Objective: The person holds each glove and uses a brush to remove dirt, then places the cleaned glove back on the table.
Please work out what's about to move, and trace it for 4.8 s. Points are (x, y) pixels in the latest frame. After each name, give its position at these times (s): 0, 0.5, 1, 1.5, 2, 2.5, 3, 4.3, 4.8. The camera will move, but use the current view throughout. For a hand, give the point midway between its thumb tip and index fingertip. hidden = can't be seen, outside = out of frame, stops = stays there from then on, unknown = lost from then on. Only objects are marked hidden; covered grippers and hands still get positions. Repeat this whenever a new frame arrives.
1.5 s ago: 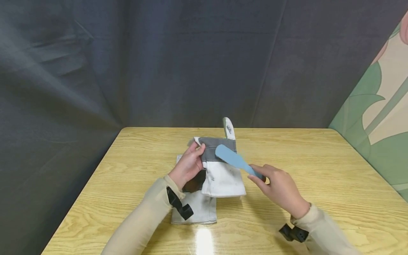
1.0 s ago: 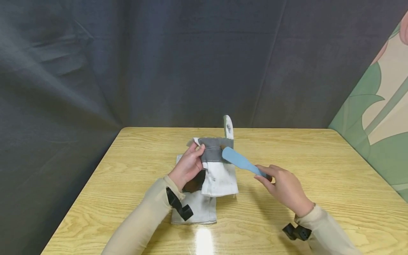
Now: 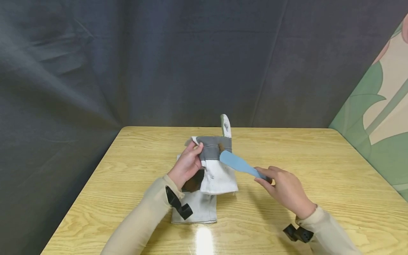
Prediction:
blue cleaning brush: (244, 166) (244, 164) (247, 159) (248, 160) (245, 158) (248, 160) (250, 160) (244, 157) (247, 164)
right hand: (259, 176) (260, 172) (261, 169) (263, 169) (260, 169) (263, 169) (264, 169) (260, 167) (261, 173)

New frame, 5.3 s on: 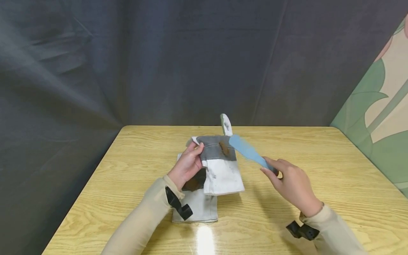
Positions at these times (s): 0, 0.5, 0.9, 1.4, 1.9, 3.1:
blue cleaning brush: (252, 154) (244, 157) (247, 162) (242, 153) (246, 161) (251, 164)
right hand: (267, 166) (256, 167) (260, 172) (254, 164) (257, 171) (262, 173)

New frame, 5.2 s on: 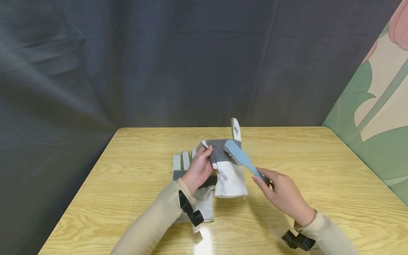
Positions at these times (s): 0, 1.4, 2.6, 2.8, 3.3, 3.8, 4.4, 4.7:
blue cleaning brush: (246, 162) (242, 167) (244, 163) (249, 159) (269, 150) (239, 163) stops
white and grey work glove: (228, 162) (226, 164) (224, 174) (228, 172) (226, 160) (224, 163) stops
brown dirt patch: hidden hidden (224, 170) (226, 167) (225, 158) stops
left hand: (217, 143) (222, 155) (223, 159) (221, 160) (218, 150) stops
right hand: (258, 175) (252, 178) (256, 176) (261, 174) (273, 164) (250, 174) stops

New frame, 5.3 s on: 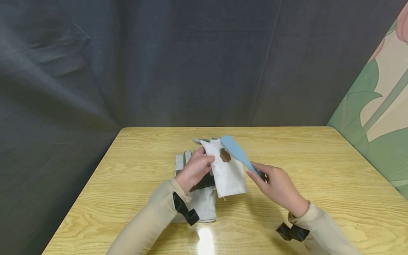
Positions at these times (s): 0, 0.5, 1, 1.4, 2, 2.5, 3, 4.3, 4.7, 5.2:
blue cleaning brush: (243, 157) (240, 161) (244, 164) (238, 159) (244, 163) (237, 157) (244, 163) (243, 157) (235, 161) (242, 162)

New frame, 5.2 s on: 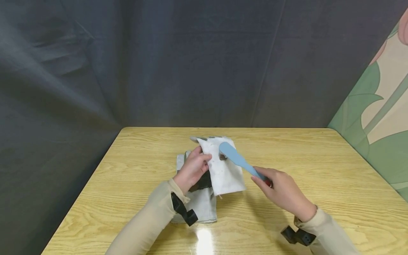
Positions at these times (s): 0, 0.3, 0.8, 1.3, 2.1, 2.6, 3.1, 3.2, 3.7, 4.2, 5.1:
blue cleaning brush: (244, 163) (236, 158) (242, 163) (244, 156) (246, 161) (240, 154) (246, 161) (246, 162) (244, 161) (270, 168) (266, 163)
white and grey work glove: (223, 161) (225, 161) (222, 159) (224, 161) (221, 160) (223, 160) (220, 158) (219, 158) (224, 161) (228, 163) (229, 169)
brown dirt patch: (222, 157) (224, 157) (222, 156) (223, 153) (225, 154) (226, 154) (227, 154) (227, 156) (230, 158) (246, 160) (259, 181)
left hand: (215, 149) (216, 149) (214, 147) (215, 149) (214, 148) (215, 149) (212, 147) (212, 147) (216, 149) (221, 151) (222, 155)
right hand: (256, 173) (248, 170) (253, 174) (253, 169) (256, 173) (251, 167) (256, 171) (257, 172) (255, 172) (280, 178) (276, 174)

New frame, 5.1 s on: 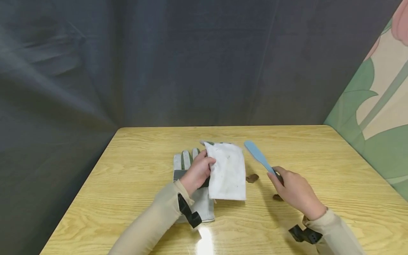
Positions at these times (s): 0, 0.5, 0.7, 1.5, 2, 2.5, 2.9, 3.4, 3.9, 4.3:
blue cleaning brush: (263, 161) (263, 161) (261, 161) (260, 163) (255, 163) (250, 165) (249, 166) (247, 165) (226, 158) (209, 154)
white and grey work glove: (226, 167) (224, 175) (224, 175) (237, 178) (233, 178) stops
white and grey work glove: (193, 185) (193, 185) (193, 185) (193, 185) (193, 185) (192, 184) (191, 181) (182, 160) (194, 156) (200, 159)
left hand: (219, 154) (213, 164) (212, 164) (223, 172) (180, 172) (186, 180) (186, 166) (172, 143) (184, 141) (191, 143)
right hand: (273, 171) (273, 172) (271, 172) (269, 174) (265, 175) (261, 177) (260, 177) (258, 176) (238, 171) (223, 165)

